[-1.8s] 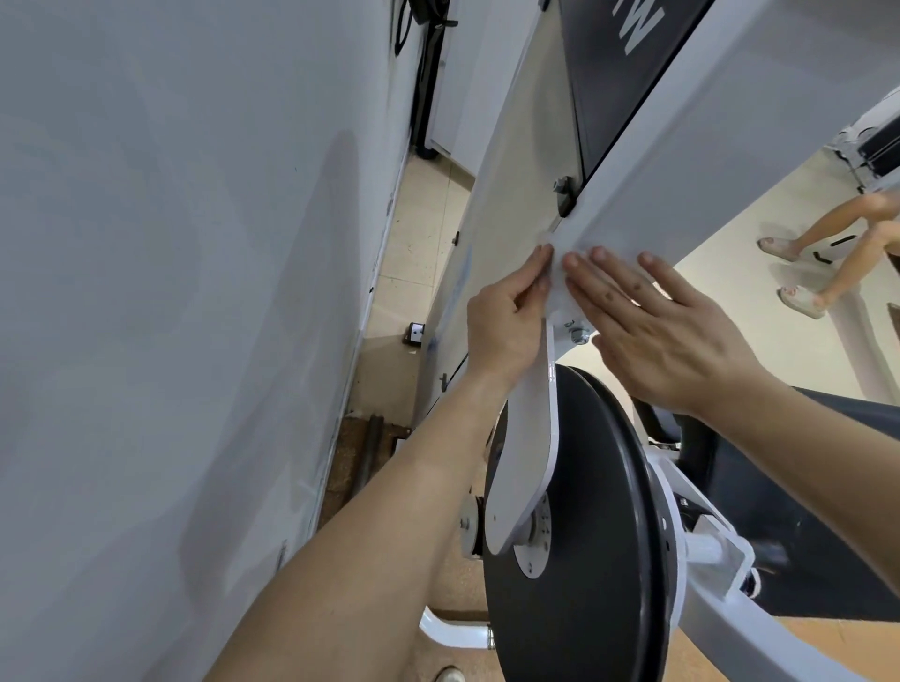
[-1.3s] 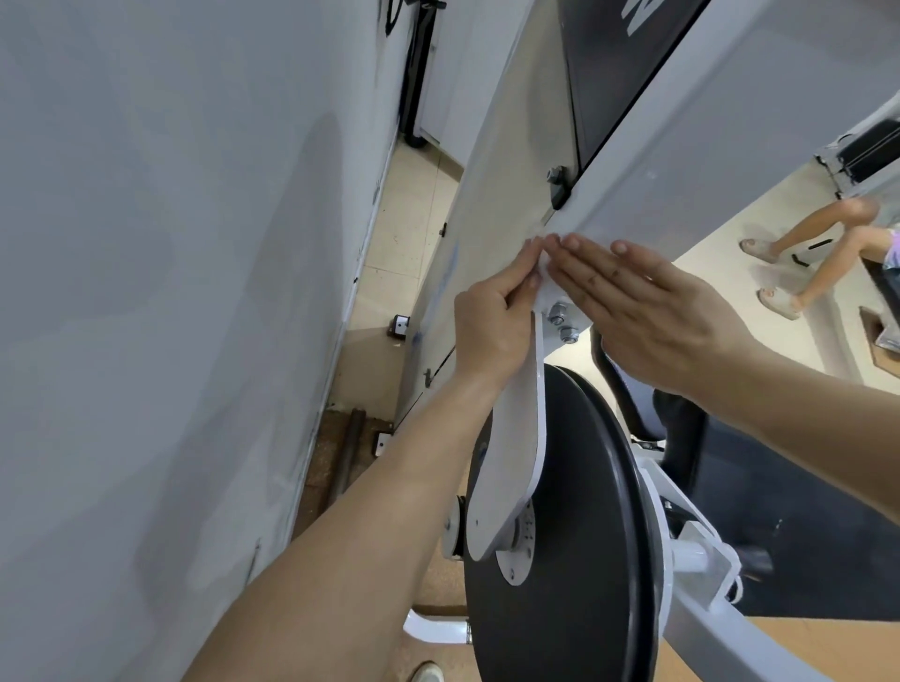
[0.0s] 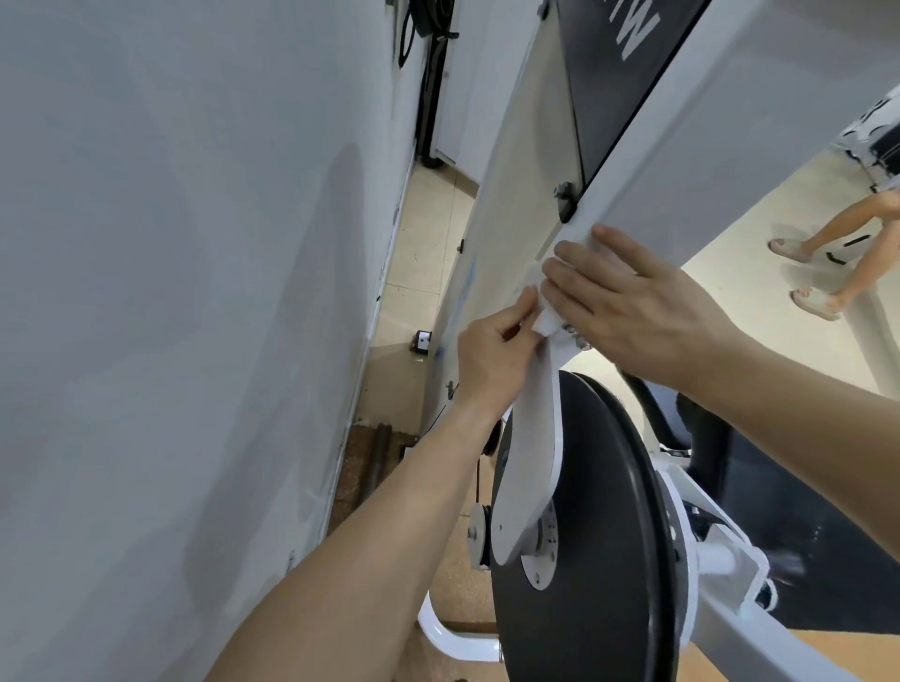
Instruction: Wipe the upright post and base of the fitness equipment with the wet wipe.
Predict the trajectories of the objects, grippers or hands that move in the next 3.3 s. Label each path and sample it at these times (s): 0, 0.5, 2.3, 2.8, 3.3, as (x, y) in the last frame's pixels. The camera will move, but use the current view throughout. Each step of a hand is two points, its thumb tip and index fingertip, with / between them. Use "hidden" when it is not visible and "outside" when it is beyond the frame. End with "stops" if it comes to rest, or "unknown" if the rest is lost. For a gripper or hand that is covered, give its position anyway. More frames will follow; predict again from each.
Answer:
white wet wipe: (543, 309) (528, 339) hidden hidden (502, 350)
left hand: (539, 312)/(534, 289) (509, 325)/(521, 346) (503, 341)/(507, 352) unknown
right hand: (590, 290)/(575, 268) (554, 317)/(557, 338) unknown

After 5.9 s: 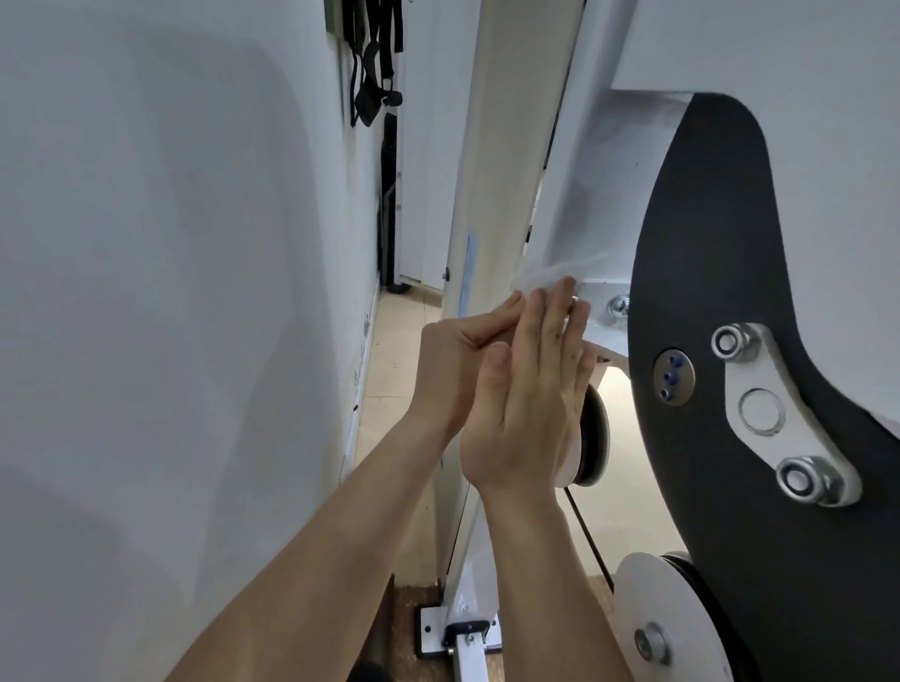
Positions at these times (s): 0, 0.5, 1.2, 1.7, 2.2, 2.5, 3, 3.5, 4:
white wet wipe: hidden hidden (504, 473) (470, 606) outside outside outside outside (472, 668)

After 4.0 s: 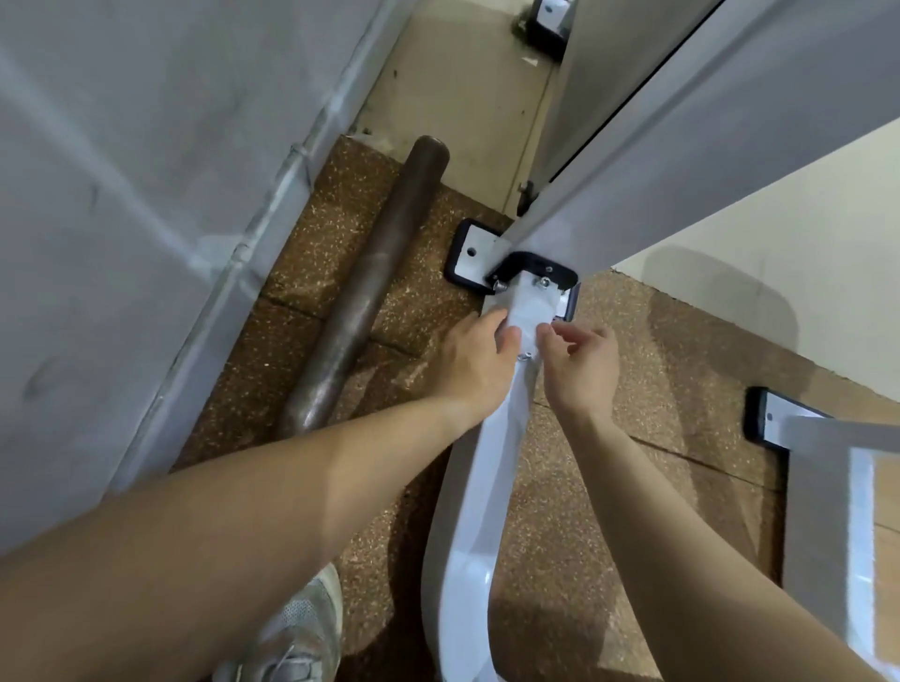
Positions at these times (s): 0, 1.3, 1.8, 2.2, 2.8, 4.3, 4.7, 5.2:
white wet wipe: (529, 315) (538, 312) (512, 389) (504, 416) (515, 387) (480, 513) (484, 507) (459, 571)
left hand: (514, 325)/(509, 320) (516, 294)/(513, 326) (505, 363)/(496, 369) (497, 407)/(486, 399) (504, 379)/(484, 377) (456, 527)/(467, 547) (458, 524)/(471, 569) (442, 579)/(451, 594)
right hand: (544, 324)/(547, 329) (552, 313)/(541, 354) (530, 381)/(508, 418) (523, 413)/(495, 441) (533, 375)/(503, 398) (495, 517)/(472, 517) (499, 499)/(477, 495) (478, 578)/(456, 573)

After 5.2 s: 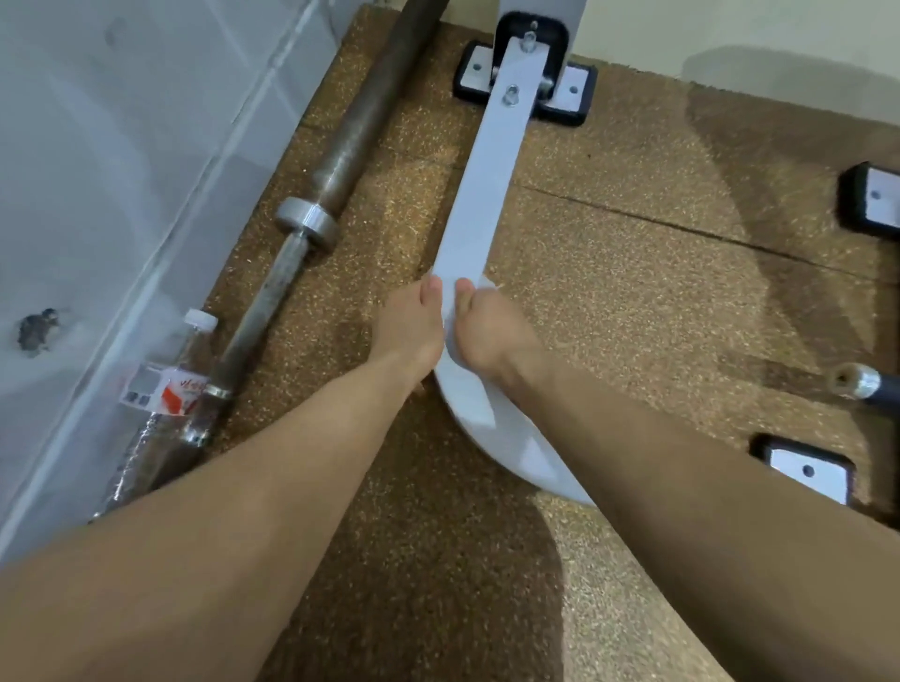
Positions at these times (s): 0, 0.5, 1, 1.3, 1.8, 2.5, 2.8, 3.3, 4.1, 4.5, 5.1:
white wet wipe: (450, 285) (478, 399) (488, 410) (539, 453) (529, 421) (521, 430) (582, 448) (568, 451) (544, 418) (556, 455) (542, 480)
left hand: (428, 276)/(445, 311) (460, 401)/(450, 389) (483, 418)/(458, 402) (539, 485)/(467, 437) (527, 423)/(515, 350) (521, 401)/(494, 410) (558, 447)/(560, 428) (537, 473)/(554, 410) (523, 425)/(450, 396) (566, 477)/(484, 453) (520, 520)/(463, 479)
right hand: (465, 285)/(457, 309) (492, 402)/(506, 422) (504, 417)/(517, 414) (581, 480)/(603, 452) (544, 442)/(554, 432) (522, 449)/(542, 429) (579, 492)/(605, 462) (558, 531)/(593, 438) (554, 517)/(539, 427) (611, 569)/(583, 463) (597, 553)/(586, 467)

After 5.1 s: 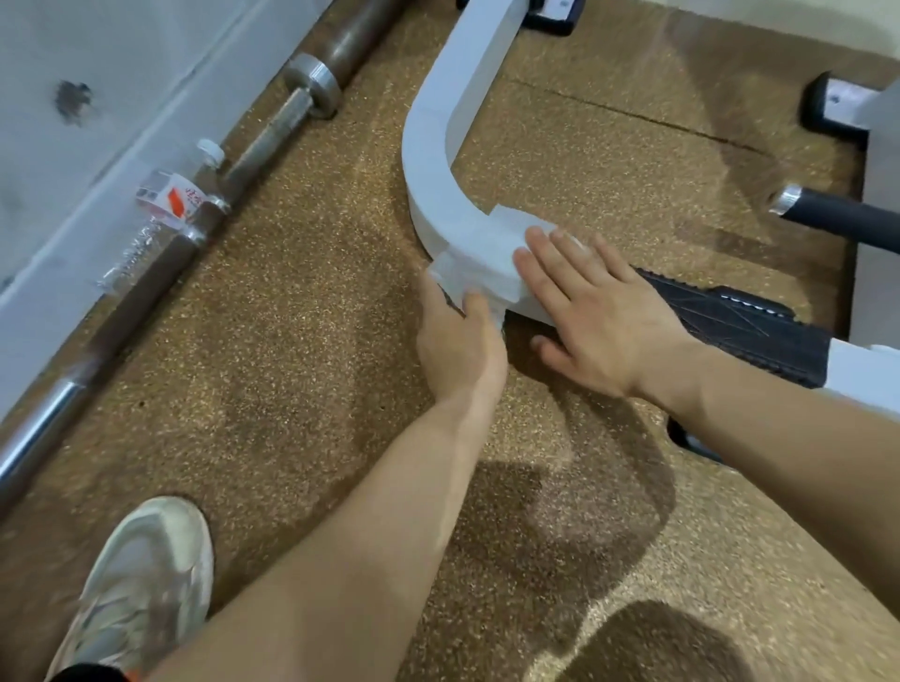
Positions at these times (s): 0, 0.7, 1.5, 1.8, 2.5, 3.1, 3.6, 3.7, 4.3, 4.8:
white wet wipe: (489, 260) (425, 239) (528, 323) (524, 320) (523, 299) (557, 319) (580, 342) (579, 362) (588, 365) (573, 324)
left hand: (466, 291)/(421, 266) (458, 241)/(421, 221) (508, 306)/(503, 294) (498, 305)/(497, 295) (506, 336)/(512, 295) (565, 333)/(538, 304) (570, 362)/(562, 357) (572, 361)/(570, 356) (578, 363)/(586, 361) (570, 319)/(569, 323)
right hand: (536, 338)/(529, 250) (490, 307)/(474, 214) (562, 388)/(571, 317) (536, 383)/(552, 310) (535, 377)/(554, 308) (580, 401)/(596, 334) (583, 410)/(584, 347) (592, 401)/(592, 354) (599, 369)/(592, 359) (602, 408)/(596, 366)

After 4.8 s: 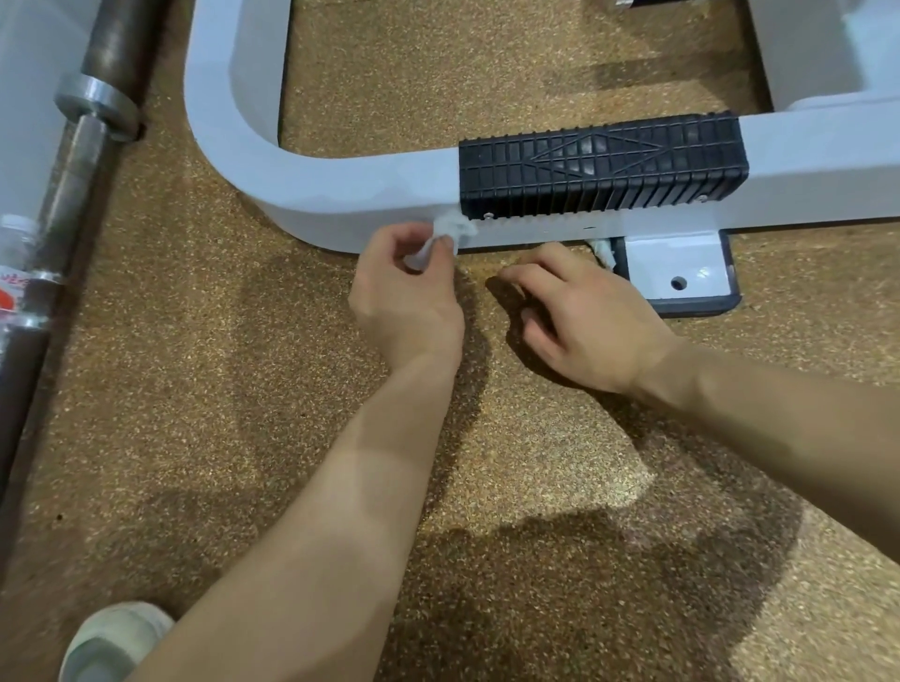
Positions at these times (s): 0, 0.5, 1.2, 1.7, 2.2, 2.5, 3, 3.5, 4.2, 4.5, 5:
white wet wipe: (444, 235) (452, 234) (527, 233) (569, 234) (759, 215) (789, 253) (839, 244) (812, 283) (868, 227) (884, 230) outside
left hand: (442, 231)/(435, 235) (444, 232)/(437, 232) (514, 233)/(505, 229) (562, 234)/(549, 227) (741, 212)/(745, 216) (786, 269)/(771, 262) (788, 278)/(819, 239) (798, 259)/(786, 221) outside/(865, 230) (874, 156)/(878, 136) (815, 150)/(777, 104)
right hand: (523, 315)/(505, 272) (572, 320)/(560, 298) (655, 300)/(643, 289) (704, 299)/(692, 290) (820, 296)/(811, 269) (821, 257)/(810, 261) outside/(892, 253) (850, 251)/(856, 245) outside outside/(841, 184) outside

